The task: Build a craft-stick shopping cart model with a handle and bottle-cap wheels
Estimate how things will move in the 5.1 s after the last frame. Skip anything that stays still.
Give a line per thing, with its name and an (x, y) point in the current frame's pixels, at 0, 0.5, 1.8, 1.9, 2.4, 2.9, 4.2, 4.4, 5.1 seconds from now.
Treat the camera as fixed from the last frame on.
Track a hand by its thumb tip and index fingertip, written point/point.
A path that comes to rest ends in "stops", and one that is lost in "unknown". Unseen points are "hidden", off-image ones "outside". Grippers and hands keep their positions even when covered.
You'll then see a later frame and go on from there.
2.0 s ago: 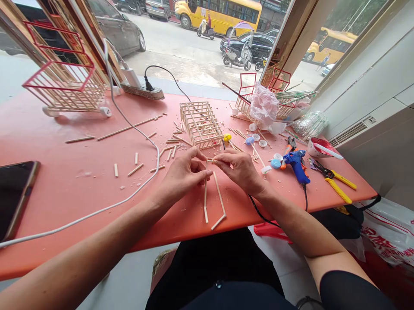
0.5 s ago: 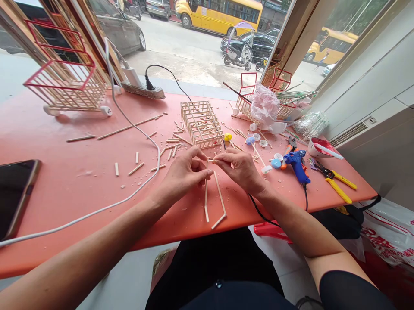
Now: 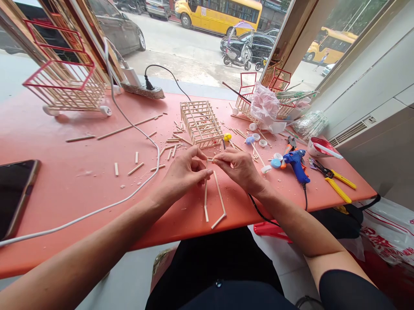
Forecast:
left hand: (216, 172)/(205, 162) (216, 172)/(206, 161) (214, 159)/(206, 166) (212, 158)/(205, 166) (213, 162)/(208, 166) (215, 162)/(208, 166) (214, 165)/(208, 173) (214, 164)/(208, 169) (222, 173)/(211, 173)

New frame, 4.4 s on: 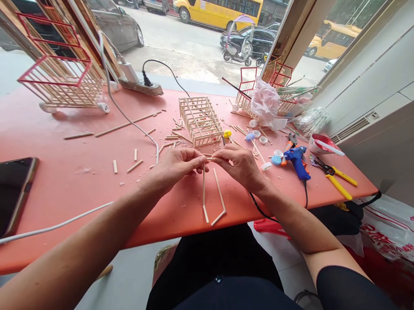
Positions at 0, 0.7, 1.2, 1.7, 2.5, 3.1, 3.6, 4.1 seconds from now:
bent wooden stick with crosspiece: (204, 189) (204, 189) (204, 189) (204, 190) (200, 172) (202, 184) (201, 182) (205, 185)
left hand: (214, 160)/(208, 166) (222, 170)/(211, 170) (219, 162)/(210, 168) (218, 160)/(210, 169) (199, 139)/(197, 145) (208, 151)/(204, 157) (208, 150)/(203, 156) (213, 153)/(206, 159)
right hand: (211, 159)/(210, 161) (213, 157)/(211, 162) (212, 157)/(211, 162) (211, 158)/(210, 163) (204, 175)/(206, 180) (236, 131)/(233, 142) unknown

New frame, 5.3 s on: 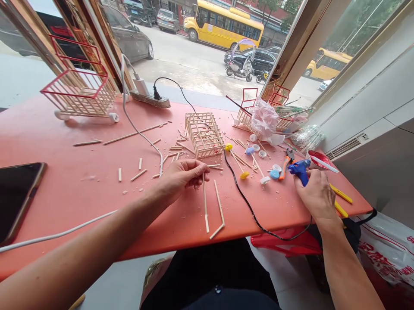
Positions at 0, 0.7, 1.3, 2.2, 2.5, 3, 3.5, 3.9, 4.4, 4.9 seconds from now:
blue hot glue gun: (300, 171) (250, 149) (250, 153) stops
bent wooden stick with crosspiece: (205, 200) (202, 186) (203, 190) stops
left hand: (214, 166)/(209, 173) (201, 155)/(200, 159) (205, 156)/(203, 162) (205, 157)/(202, 163) stops
right hand: (297, 175)/(305, 173) (253, 153)/(242, 167) (253, 157)/(246, 174) (251, 158)/(246, 174) (252, 158)/(245, 173) (252, 160)/(244, 174) (252, 159)/(247, 175) (252, 160)/(251, 179) stops

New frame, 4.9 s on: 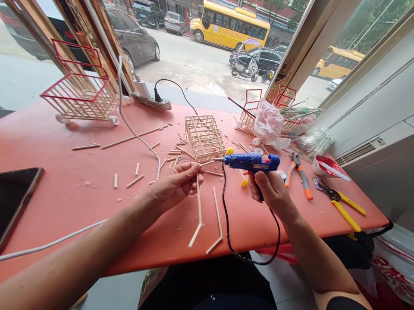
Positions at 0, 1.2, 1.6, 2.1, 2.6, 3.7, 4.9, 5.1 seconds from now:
blue hot glue gun: (254, 164) (253, 166) (254, 167) (255, 165) (257, 165) (253, 169) (262, 165) (275, 159)
right hand: (255, 170)/(254, 190) (252, 174)/(252, 192) (252, 172)/(254, 192) (255, 172)/(254, 191) (256, 171)/(251, 186) (250, 176)/(257, 195) (259, 173)/(249, 180) (270, 170)/(266, 166)

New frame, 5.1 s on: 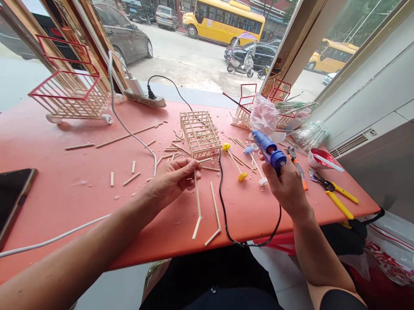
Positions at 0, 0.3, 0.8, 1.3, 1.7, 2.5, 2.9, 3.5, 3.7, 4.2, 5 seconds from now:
blue hot glue gun: (269, 151) (304, 170) (297, 174) (298, 178) stops
bent wooden stick: (217, 212) (217, 212) (217, 212) (217, 212) (221, 212) (221, 187) (222, 193) (222, 196) stops
left hand: (203, 162)/(201, 170) (204, 166)/(200, 171) (205, 168)/(200, 171) (202, 164)/(199, 169) (199, 161)/(197, 169) (196, 158)/(195, 165) (203, 163)/(200, 170) (206, 164)/(203, 171) stops
right hand: (265, 162)/(262, 159) (296, 175)/(303, 169) (294, 178)/(303, 175) (225, 193)/(234, 193) (217, 195)/(222, 200) (213, 172)/(222, 176) (213, 179)/(222, 182) (212, 180)/(221, 183) (212, 182)/(221, 185) stops

